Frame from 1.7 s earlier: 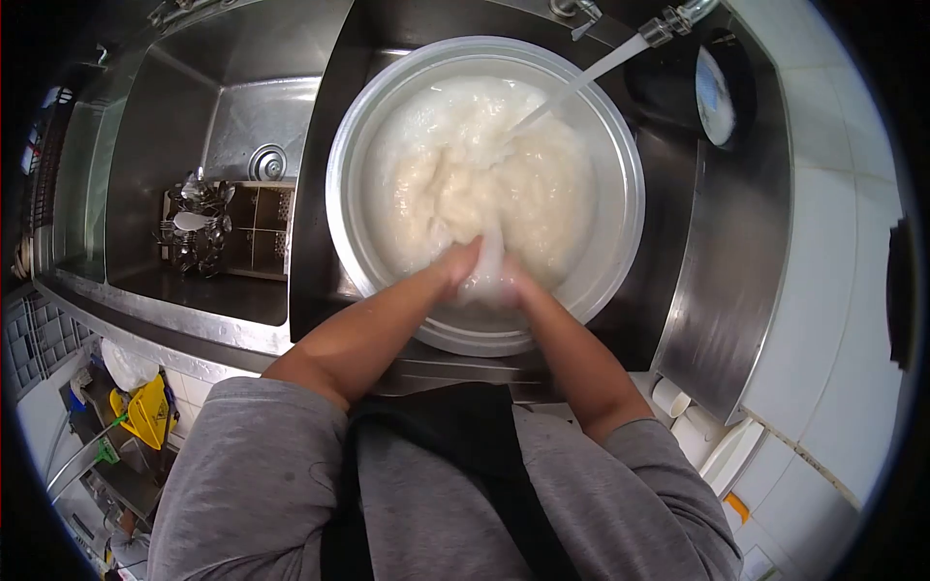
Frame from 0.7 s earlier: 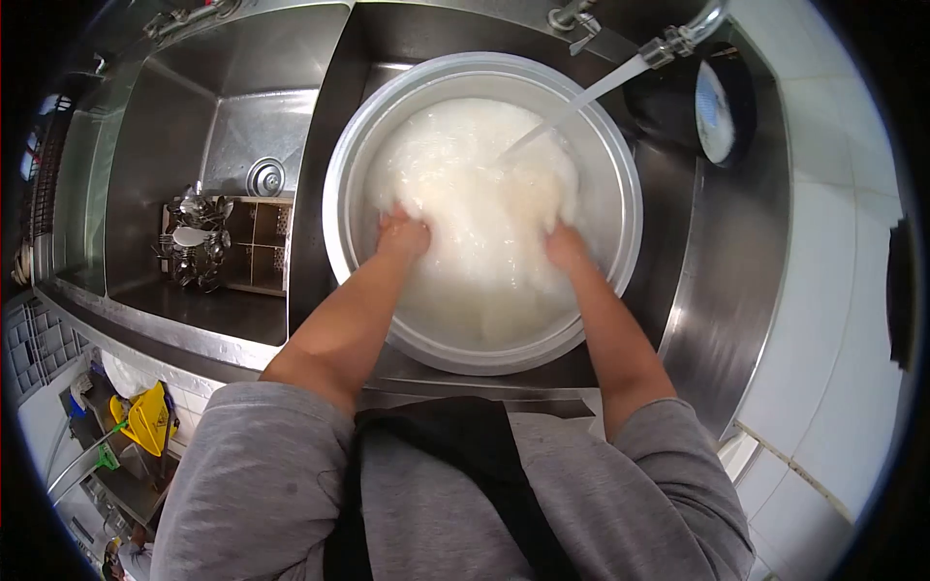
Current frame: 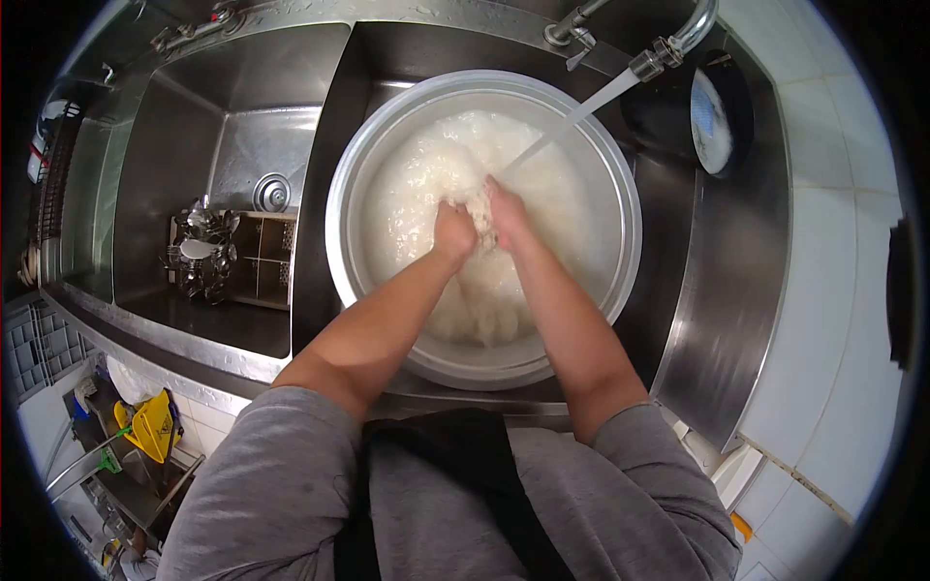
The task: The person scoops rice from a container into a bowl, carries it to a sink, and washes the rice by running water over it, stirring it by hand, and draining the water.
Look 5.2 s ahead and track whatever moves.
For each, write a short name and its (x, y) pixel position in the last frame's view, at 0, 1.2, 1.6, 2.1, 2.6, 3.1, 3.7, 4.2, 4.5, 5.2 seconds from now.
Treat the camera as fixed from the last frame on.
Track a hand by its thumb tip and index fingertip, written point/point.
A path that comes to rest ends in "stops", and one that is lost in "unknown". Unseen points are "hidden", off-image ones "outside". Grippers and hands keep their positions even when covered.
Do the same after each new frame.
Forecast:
large metal pot of rice: (484, 228) (484, 228) (484, 228) (484, 228) (484, 228) (486, 228) (483, 228) (483, 228) (484, 231) (447, 243)
left hand: (462, 202)/(464, 202) (499, 144)/(509, 147) (527, 156)/(533, 150) (529, 160)/(530, 161) (433, 195)/(445, 173) (364, 171)/(342, 142) (360, 169)/(340, 143) (349, 226)/(331, 224) (351, 259)/(347, 244) (307, 278)/(307, 250)
right hand: (484, 176)/(474, 185) (531, 120)/(512, 124) (521, 143)/(510, 140) (580, 37)/(571, 49) (506, 238)/(503, 227) (616, 264)/(652, 244) (571, 42)/(590, 19) (612, 241)/(649, 227) (627, 260)/(629, 264) (593, 272)/(594, 281)

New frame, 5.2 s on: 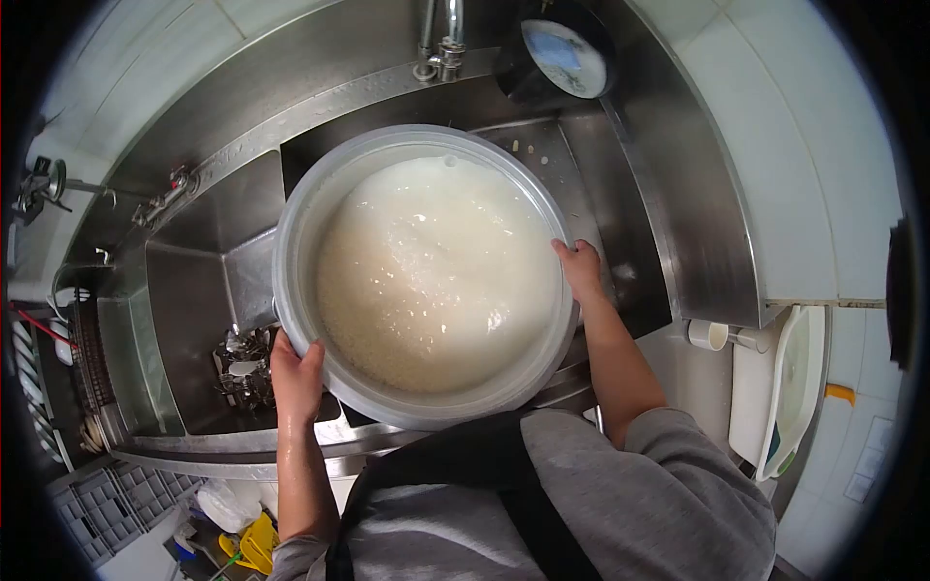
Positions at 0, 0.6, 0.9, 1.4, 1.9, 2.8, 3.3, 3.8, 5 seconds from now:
large metal pot of rice: (427, 276) (439, 276) (443, 276) (445, 274) (447, 271) (450, 265) stops
left hand: (317, 338)/(311, 319) (327, 330)/(320, 312) (332, 329)/(323, 312) (347, 323)/(337, 305) (364, 313)/(352, 292) (389, 307)/(376, 286) (404, 313)/(384, 282) (423, 306)/(402, 280) (456, 295)/(429, 265)
right hand: (557, 238)/(565, 245) (572, 222)/(561, 236) (574, 230)/(562, 238) (571, 229)/(565, 227) (573, 230)/(568, 231) (575, 229)/(573, 226) (569, 231)/(564, 226) stops

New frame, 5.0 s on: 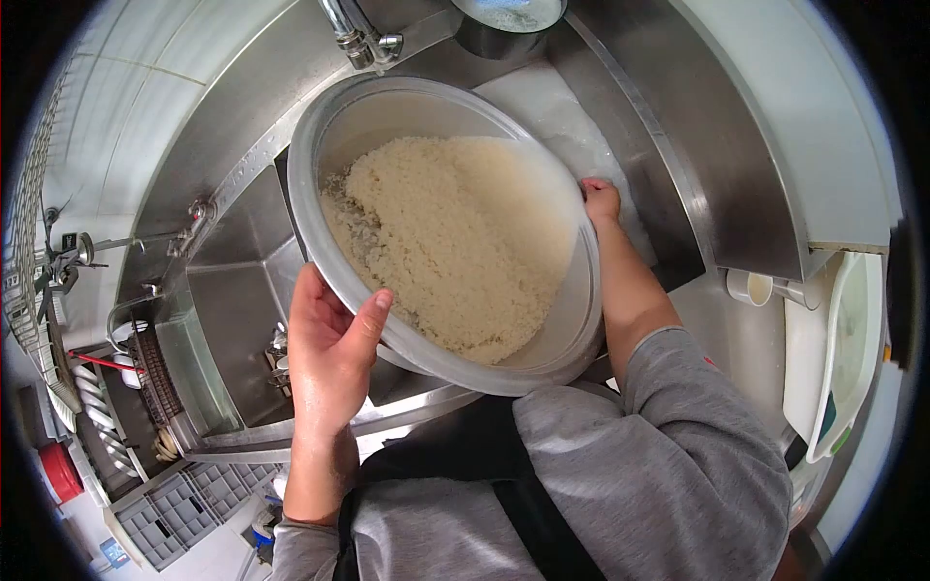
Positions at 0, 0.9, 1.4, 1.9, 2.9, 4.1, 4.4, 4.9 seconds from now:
large metal pot of rice: (445, 235) (448, 231) (452, 239) (455, 209) (463, 202) stops
left hand: (383, 288)/(361, 262) (382, 286)/(357, 259) (362, 334)/(350, 327) (364, 278)/(355, 279) (368, 280)/(348, 279) (410, 342)/(379, 304) (414, 342)/(376, 303) (421, 338)/(374, 302)
right hand: (585, 180)/(583, 178) (580, 179)/(580, 180) (557, 134)/(564, 146) (445, 78)/(439, 41) (532, 283)/(540, 264) (522, 319)/(533, 303) (524, 327)/(521, 301) (522, 326)/(522, 301)

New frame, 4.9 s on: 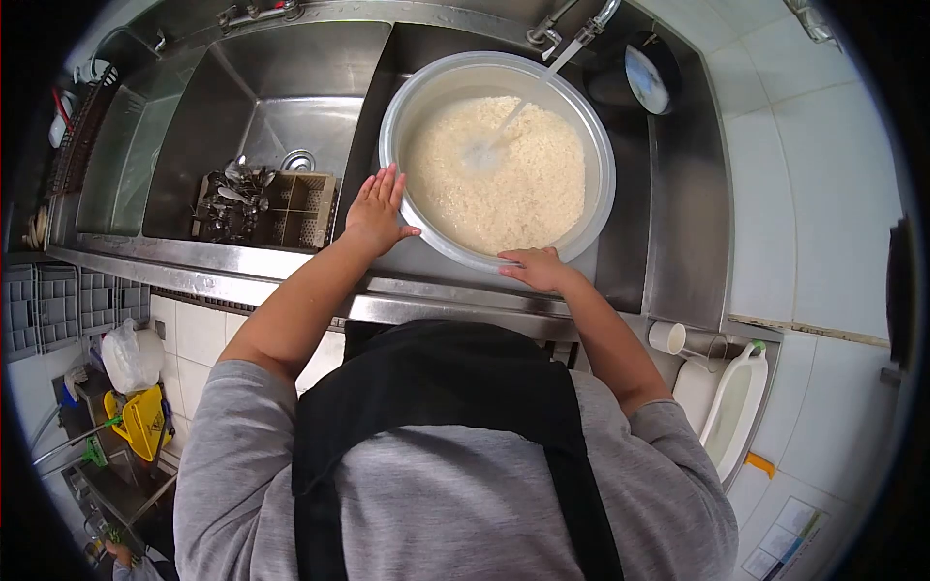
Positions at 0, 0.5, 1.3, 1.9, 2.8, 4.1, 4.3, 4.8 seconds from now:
right hand: (501, 268)/(502, 253) (501, 268)/(502, 254) (501, 268)/(504, 254) (529, 169)/(531, 164) (495, 120)/(495, 116) (496, 109)/(495, 110) (539, 124)/(539, 122) (526, 153)/(511, 156)

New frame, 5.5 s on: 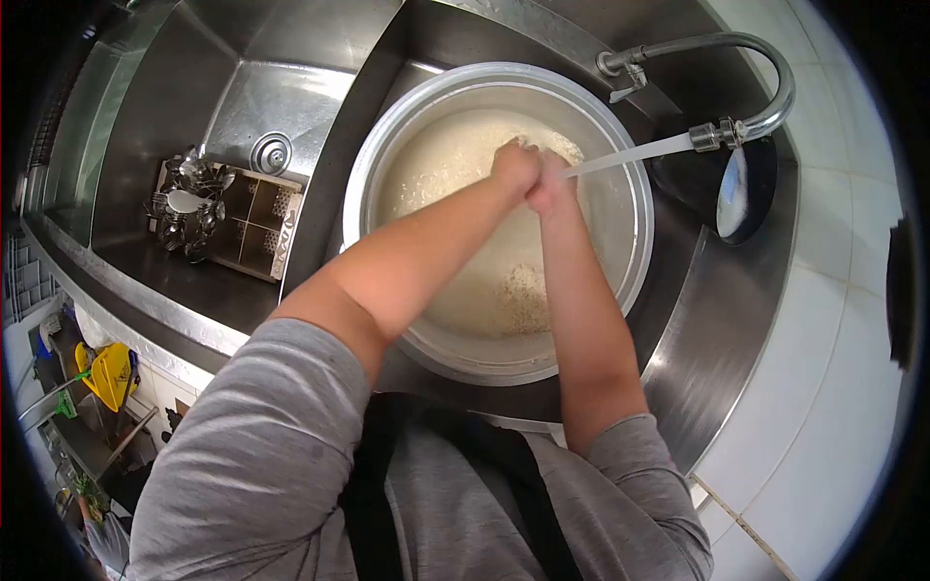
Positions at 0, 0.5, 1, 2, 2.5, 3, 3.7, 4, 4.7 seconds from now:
left hand: (526, 144)/(527, 142) (433, 209)/(405, 204) (483, 190)/(499, 192) (440, 203)/(410, 195) (512, 184)/(501, 179) (446, 185)/(424, 170) (505, 203)/(492, 191) (483, 153)/(468, 130) (464, 265)/(462, 275)
right hand: (544, 145)/(531, 139) (569, 213)/(573, 221) (532, 201)/(509, 192) (562, 225)/(574, 229) (505, 201)/(490, 197) (536, 172)/(553, 168) (476, 272)/(471, 252) (483, 182)/(494, 168) (524, 267)/(511, 273)

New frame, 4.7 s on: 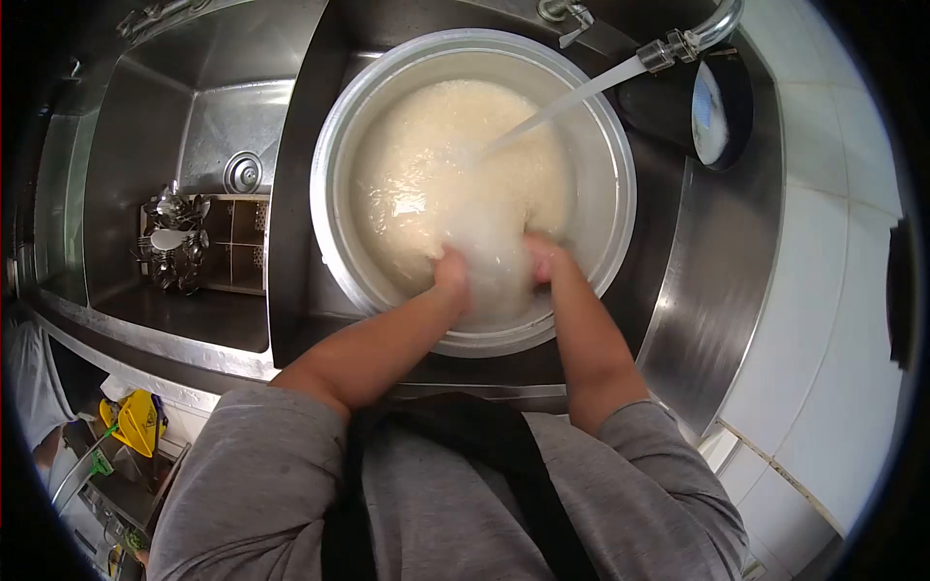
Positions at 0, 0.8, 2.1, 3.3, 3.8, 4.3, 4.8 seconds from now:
left hand: (449, 240)/(451, 250) (418, 176)/(399, 149) (442, 137)/(441, 115) (460, 168)/(452, 158) (385, 229)/(394, 212) (447, 257)/(448, 266) (443, 145)/(442, 129)
right hand: (511, 231)/(500, 239) (508, 141)/(524, 131) (483, 142)/(494, 127) (431, 195)/(439, 171) (534, 190)/(545, 193) (476, 263)/(466, 277) (436, 199)/(444, 198)

